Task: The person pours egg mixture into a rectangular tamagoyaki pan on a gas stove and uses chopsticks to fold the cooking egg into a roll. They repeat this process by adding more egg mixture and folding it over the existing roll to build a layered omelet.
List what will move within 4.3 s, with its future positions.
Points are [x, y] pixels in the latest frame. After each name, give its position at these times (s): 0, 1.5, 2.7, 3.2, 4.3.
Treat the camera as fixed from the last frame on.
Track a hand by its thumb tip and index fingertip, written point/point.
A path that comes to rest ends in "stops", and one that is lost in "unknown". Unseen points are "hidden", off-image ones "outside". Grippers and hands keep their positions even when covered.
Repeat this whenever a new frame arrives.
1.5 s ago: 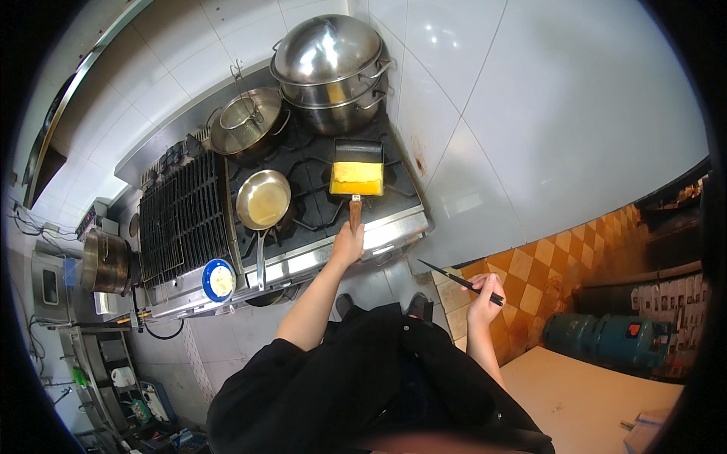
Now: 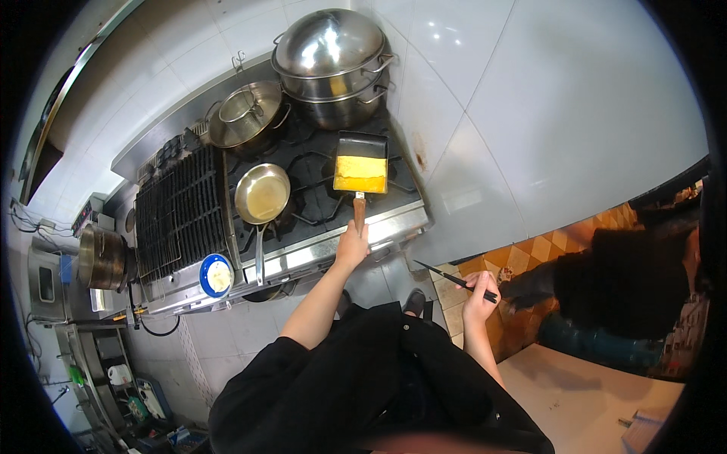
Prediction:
rectangular tamagoyaki pan with wooden handle: [361, 165] [360, 210] [365, 162] [356, 211] [344, 222]
pair of black chopsticks: [454, 279] [446, 271] [457, 327] [408, 230] [419, 211]
yellow rolled omelet: [360, 174] [360, 216] [365, 169] [356, 224] [345, 236]
left hand: [368, 225]/[360, 229] [493, 426]/[511, 413] [372, 207]/[371, 216] [361, 281]/[362, 287] [360, 311]/[361, 308]
right hand: [486, 272]/[471, 286] [472, 258]/[461, 273] [487, 318]/[468, 334] [439, 194]/[423, 227] [457, 172]/[445, 199]

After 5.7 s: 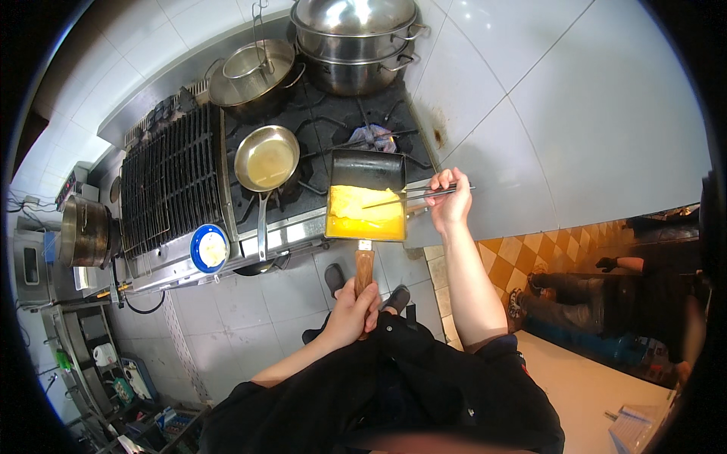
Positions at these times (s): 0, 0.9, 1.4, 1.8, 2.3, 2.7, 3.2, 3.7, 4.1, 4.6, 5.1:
rectangular tamagoyaki pan with wooden handle: [367, 197] [400, 184] [436, 214] [448, 211] [452, 209] [423, 180] [412, 187] [421, 184] [390, 180] [374, 133] [379, 129]
pair of black chopsticks: [421, 194] [457, 250] [481, 253] [479, 261] [488, 264] [519, 237] [509, 295] [508, 290] [481, 229] [471, 214] [467, 179]
yellow rolled omelet: [366, 211] [393, 215] [429, 239] [441, 235] [445, 229] [414, 218] [433, 254] [435, 250] [389, 207] [374, 150] [382, 148]
left hand: [375, 283]/[373, 292] [380, 296]/[389, 296] [402, 300]/[406, 303] [418, 299]/[419, 303] [419, 300]/[420, 301] [423, 291]/[415, 288] [430, 299]/[425, 296] [431, 295]/[426, 292] [401, 258]/[397, 264] [388, 187]/[386, 196] [400, 181]/[400, 194]
right hand: [458, 168]/[448, 185] [536, 291]/[497, 277] [569, 259]/[525, 269] [520, 270]/[495, 269] [508, 275]/[496, 272] [548, 253]/[534, 251] [503, 310]/[508, 303] [503, 293]/[504, 287] [502, 229]/[489, 233] [525, 213]/[489, 225] [521, 172]/[489, 194]

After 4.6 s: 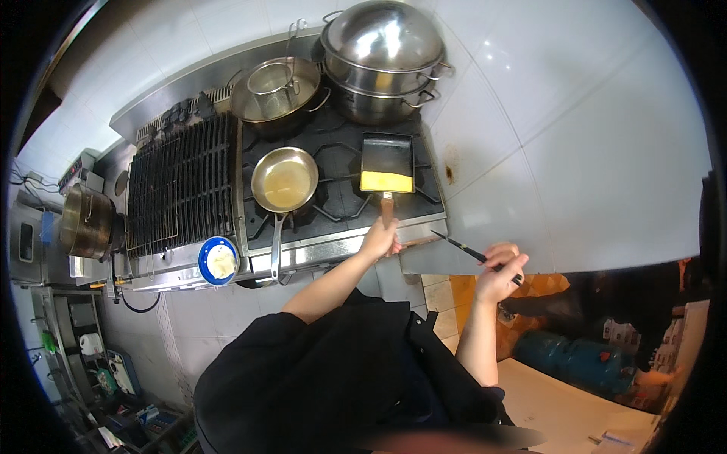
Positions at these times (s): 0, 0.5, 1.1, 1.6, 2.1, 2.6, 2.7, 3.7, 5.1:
rectangular tamagoyaki pan with wooden handle: [387, 165] [393, 162] [392, 161] [388, 165] [388, 164] [326, 149] [312, 149] [169, 289] [182, 289]
pair of black chopsticks: [476, 254] [475, 223] [248, 232] [216, 265] [216, 244] [152, 230] [141, 227] [211, 263] [200, 248]
yellow rolled omelet: [386, 182] [394, 180] [394, 178] [394, 180] [391, 178] [326, 164] [313, 167] [182, 304] [195, 306]
oil-soaked paper towel wad: [220, 261] [220, 261] [220, 261] [220, 261] [211, 267] [177, 280] [177, 280] [214, 264] [192, 255]
left hand: [396, 218]/[393, 226] [408, 213]/[408, 225] [413, 204]/[417, 204] [404, 200]/[410, 197] [411, 206]/[417, 200] [346, 219]/[346, 201] [332, 219]/[331, 198] [211, 325]/[216, 335] [222, 334]/[226, 340]
right hand: [525, 257]/[491, 265] [525, 221]/[494, 237] [246, 197]/[256, 221] [201, 251]/[216, 259] [202, 211]/[217, 234] [130, 232]/[146, 235] [118, 224]/[136, 228] [202, 246]/[212, 250] [191, 226]/[206, 241]

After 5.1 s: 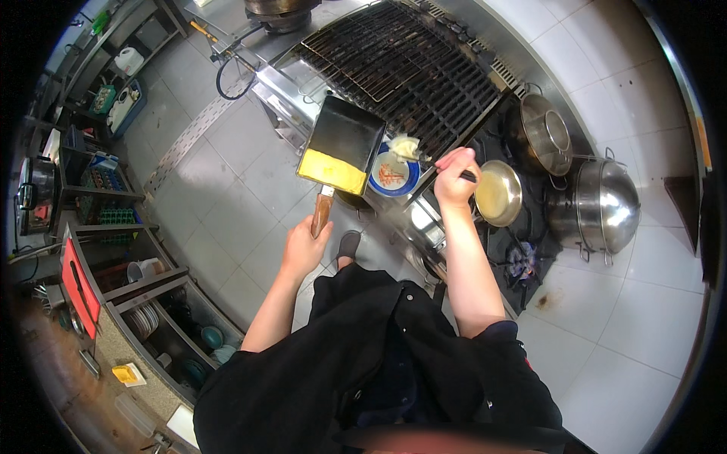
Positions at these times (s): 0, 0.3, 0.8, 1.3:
rectangular tamagoyaki pan with wooden handle: [342, 145] [358, 147] [362, 152] [351, 136]
pair of black chopsticks: [437, 163] [400, 131] [408, 135] [447, 150]
yellow rolled omelet: [333, 171] [347, 171] [350, 177] [339, 162]
oil-soaked paper towel wad: [404, 146] [360, 119] [366, 134] [392, 134]
left hand: [330, 224]/[320, 228] [341, 228]/[332, 234] [342, 232]/[333, 237] [338, 219]/[328, 223]
right hand: [466, 148]/[445, 165] [423, 111]/[402, 133] [426, 107]/[404, 133] [498, 134]/[467, 150]

